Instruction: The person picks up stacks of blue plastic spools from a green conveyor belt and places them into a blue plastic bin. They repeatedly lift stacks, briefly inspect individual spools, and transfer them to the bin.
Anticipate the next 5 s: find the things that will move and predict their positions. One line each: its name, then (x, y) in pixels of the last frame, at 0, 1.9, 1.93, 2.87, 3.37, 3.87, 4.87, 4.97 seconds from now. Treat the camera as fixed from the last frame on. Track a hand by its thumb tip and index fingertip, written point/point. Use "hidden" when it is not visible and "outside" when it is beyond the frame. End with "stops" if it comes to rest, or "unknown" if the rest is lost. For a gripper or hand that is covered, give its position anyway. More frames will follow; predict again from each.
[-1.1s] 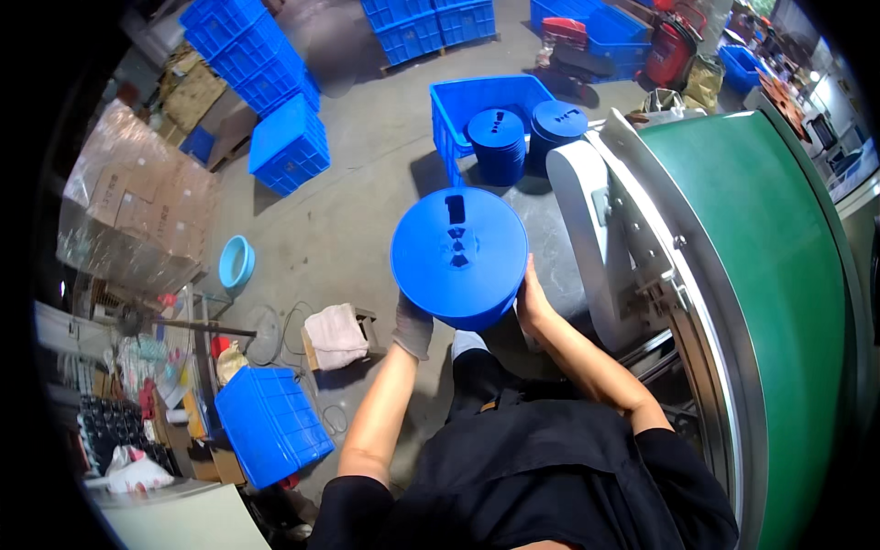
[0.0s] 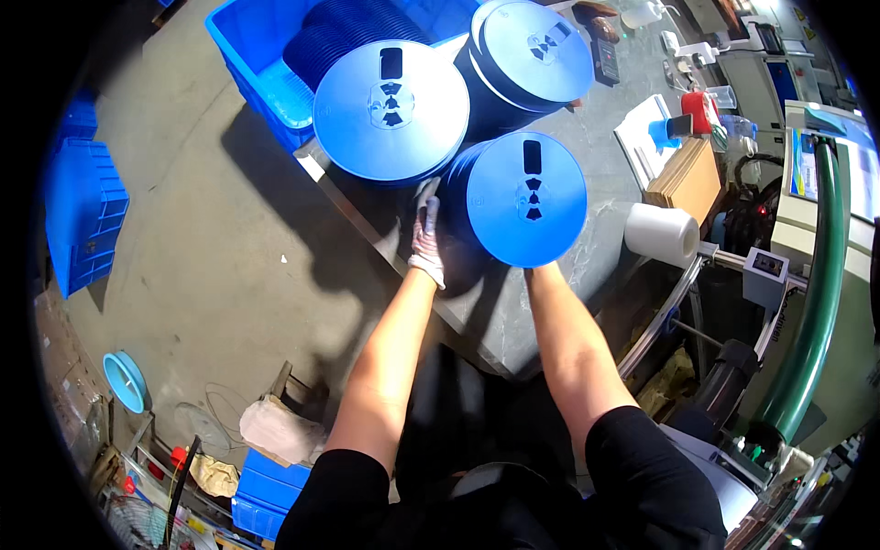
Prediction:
stack of blue plastic spools: hidden (743, 487) (743, 487) (744, 466) (758, 473) (773, 454) (780, 430) (782, 428)
left hand: (442, 212)/(431, 193) (658, 491)/(657, 482) (659, 494)/(659, 486) (747, 459)/(746, 456) (763, 474)/(765, 465) (786, 460)/(781, 462) (765, 432)/(772, 427) (765, 433)/(773, 429)
right hand: (545, 205)/(525, 194) (633, 508)/(631, 502) (637, 508)/(635, 501) (746, 484)/(744, 471) (753, 495)/(758, 484) (776, 471)/(780, 462) (766, 452)/(766, 440) (768, 448)/(769, 436)

